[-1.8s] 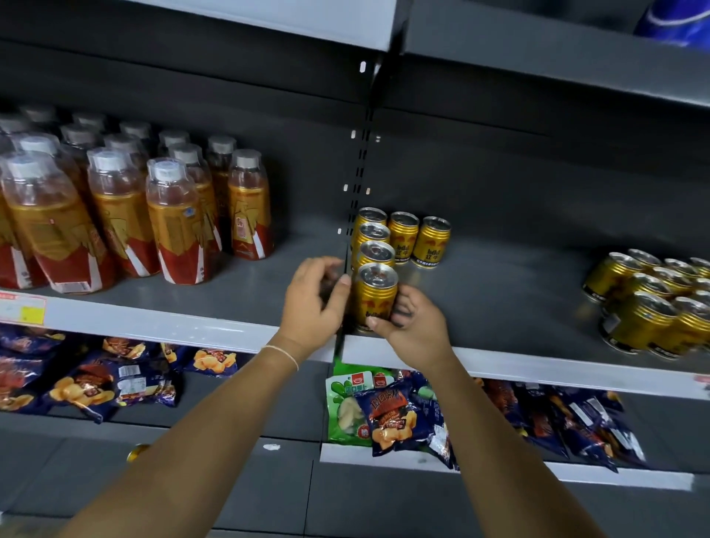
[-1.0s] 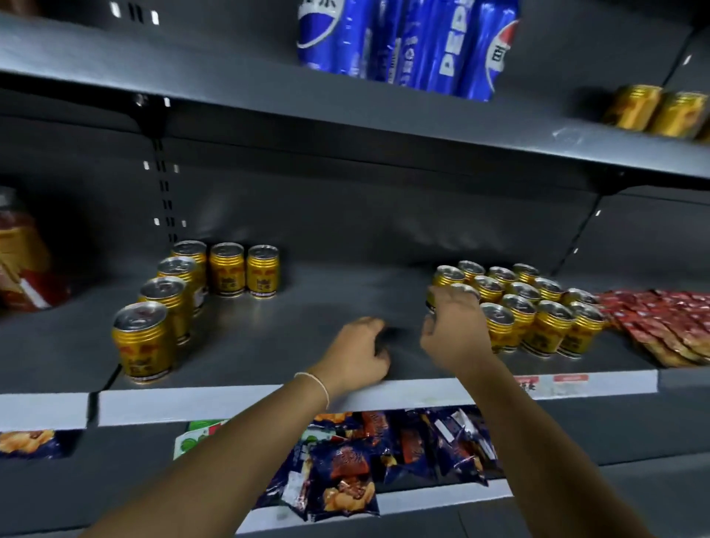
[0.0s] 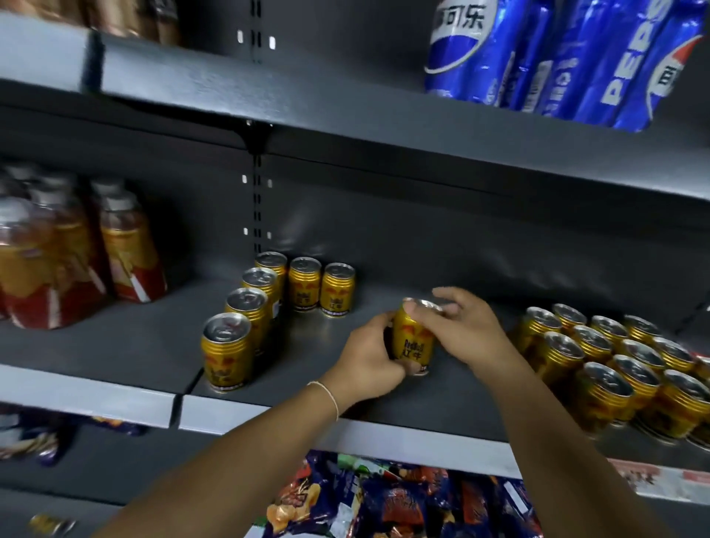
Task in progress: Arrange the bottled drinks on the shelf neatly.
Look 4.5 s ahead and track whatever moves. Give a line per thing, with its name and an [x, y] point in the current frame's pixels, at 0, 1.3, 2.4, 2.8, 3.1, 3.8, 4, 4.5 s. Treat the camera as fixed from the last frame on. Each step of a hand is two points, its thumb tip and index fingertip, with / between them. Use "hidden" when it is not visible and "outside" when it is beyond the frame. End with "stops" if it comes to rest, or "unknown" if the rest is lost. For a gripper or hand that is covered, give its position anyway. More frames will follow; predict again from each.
gold drink can: [415, 336] [304, 300] [301, 301] [302, 301] [298, 295] stops
gold drink can: [598, 397] [598, 397] [598, 397] [598, 397] [598, 397] [564, 395] [551, 397] [439, 348]
left hand: [421, 366]/[405, 317] [279, 295]/[280, 270] [253, 305]/[267, 294] [270, 305]/[290, 285] [383, 321]/[388, 307] [539, 408]/[542, 394] [547, 420]/[546, 390] [456, 379]/[444, 335]
right hand: [404, 308]/[424, 297] [287, 325]/[305, 292] [288, 320]/[307, 304] [307, 315]/[331, 293] [424, 323]/[439, 306] [582, 376]/[605, 367] [561, 378]/[587, 355] [453, 316]/[462, 321]

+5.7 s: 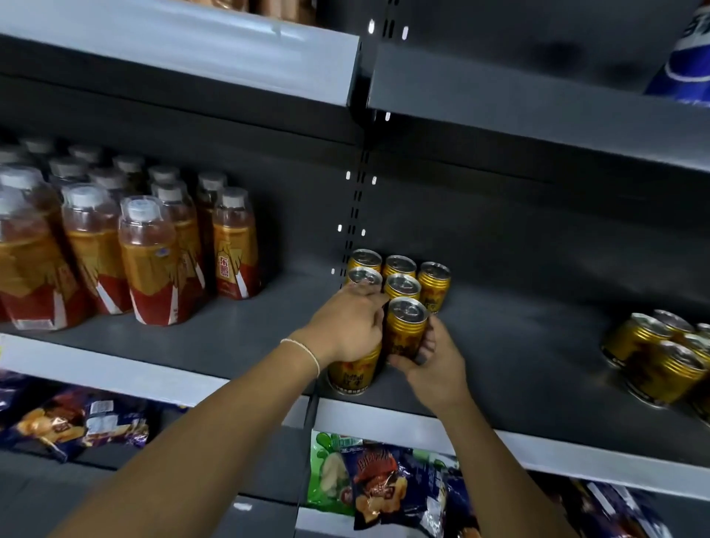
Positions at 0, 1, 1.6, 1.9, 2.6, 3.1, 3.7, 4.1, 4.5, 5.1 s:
gold drink can: hidden hidden [681, 365] [682, 373] [606, 362] [505, 342] [406, 368] [405, 365] stops
left hand: [379, 310]/[387, 298] [381, 320]/[391, 303] [556, 364]/[561, 346] [602, 384]/[599, 366] [619, 406]/[587, 337] [502, 381]/[502, 325] [399, 317]/[389, 297] stops
right hand: [387, 363]/[409, 312] [388, 358]/[404, 320] [627, 356]/[654, 333] [654, 361]/[672, 346] [615, 348]/[634, 320] [508, 347]/[499, 322] [389, 391]/[410, 343] [389, 385]/[413, 339] [412, 377]/[418, 346] [403, 388]/[412, 348]

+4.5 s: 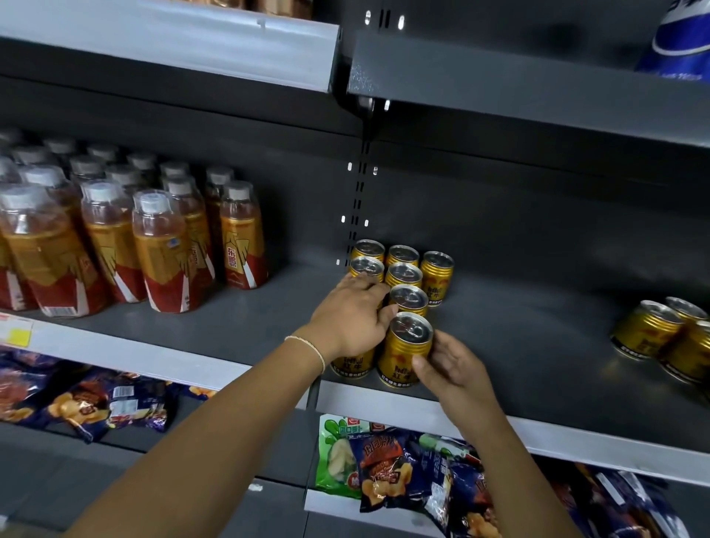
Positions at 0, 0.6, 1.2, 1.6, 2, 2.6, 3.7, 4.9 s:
gold drink can: outside outside outside outside outside outside [490, 305] [441, 295]
left hand: [395, 303]/[388, 281] [395, 303]/[388, 284] [414, 302]/[412, 290] [568, 335]/[556, 320] [693, 370]/[689, 353] outside/[707, 374] [452, 284]/[459, 276] [422, 287]/[429, 268]
right hand: [410, 360]/[417, 332] [402, 372]/[412, 334] [419, 361]/[429, 330] [627, 366]/[635, 349] outside outside [483, 309]/[496, 288] [429, 324]/[445, 287]

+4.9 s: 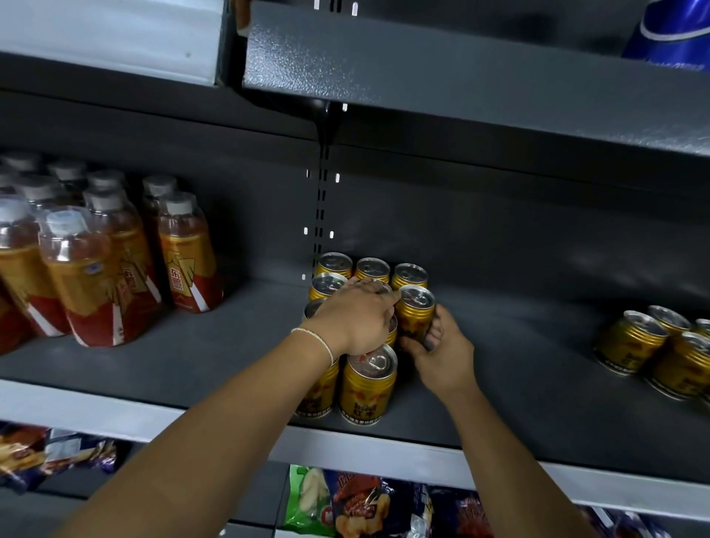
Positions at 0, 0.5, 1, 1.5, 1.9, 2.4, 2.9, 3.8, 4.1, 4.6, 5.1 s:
gold drink can: [629, 343] [629, 343] [629, 343] [628, 341] [625, 345] [626, 345] [574, 357] [437, 362] [424, 354] [422, 349] [422, 346]
left hand: [391, 307]/[400, 284] [390, 310]/[402, 284] [449, 308]/[450, 291] [590, 354]/[581, 331] [581, 376]/[569, 349] [573, 390]/[561, 366] [591, 400]/[548, 335] [380, 327]/[390, 312] [399, 338]/[404, 315] stops
right hand: [401, 345]/[419, 303] [405, 342]/[421, 303] [498, 326]/[520, 301] [616, 344]/[624, 302] [623, 350]/[605, 317] [634, 324]/[620, 312] [566, 322]/[577, 291] [422, 367]/[441, 333] [402, 370]/[425, 328] [400, 374]/[427, 326] [404, 378]/[426, 326]

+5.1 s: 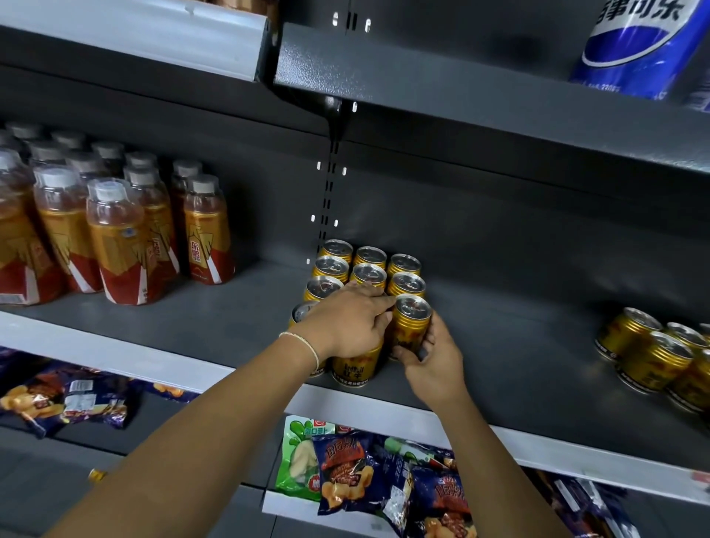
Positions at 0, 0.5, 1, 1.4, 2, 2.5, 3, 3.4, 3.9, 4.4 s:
gold drink can: [655, 363] [655, 363] [655, 363] [639, 363] [598, 358] [515, 334] [412, 360] [406, 364] stops
left hand: [390, 311]/[396, 292] [391, 311]/[398, 305] [549, 347]/[540, 328] [612, 374]/[601, 345] [628, 402]/[611, 356] [536, 379]/[520, 330] [383, 315]/[383, 309] [401, 327]/[388, 295] stops
right hand: [391, 353]/[415, 308] [393, 351]/[417, 305] [592, 351]/[603, 325] [640, 358]/[664, 326] [609, 337]/[619, 307] [513, 341]/[508, 324] [398, 380]/[422, 344] [387, 390]/[415, 345] [401, 401]/[430, 335] [394, 388]/[412, 347]

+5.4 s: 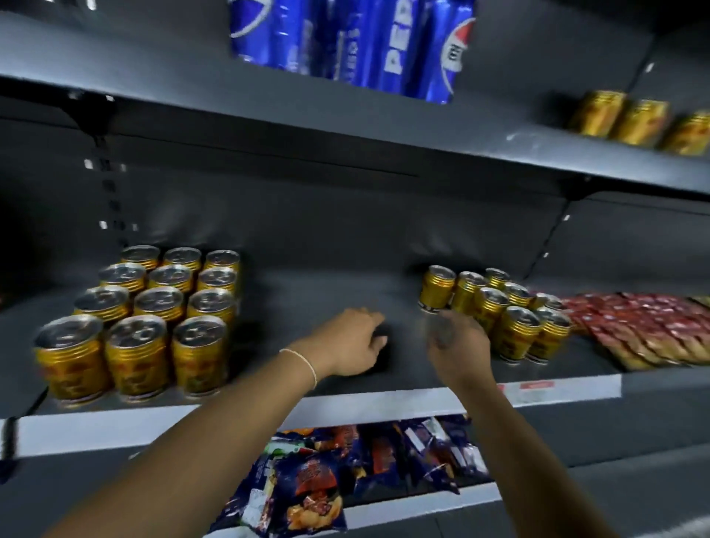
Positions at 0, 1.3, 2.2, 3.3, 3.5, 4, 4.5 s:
gold drink can: [515, 334] [402, 300] [266, 278] [261, 274] [259, 274] [267, 274] [275, 274]
left hand: [384, 336]/[378, 322] [410, 326]/[398, 281] [231, 272]/[230, 250] [230, 275]/[231, 254] [230, 274]/[231, 254] [288, 272]/[292, 258] [378, 310]/[376, 285]
right hand: [431, 335]/[436, 320] [402, 286]/[414, 266] [253, 295]/[269, 273] [256, 299]/[272, 277] [257, 298]/[274, 278] [347, 278]/[356, 265] [423, 284]/[426, 264]

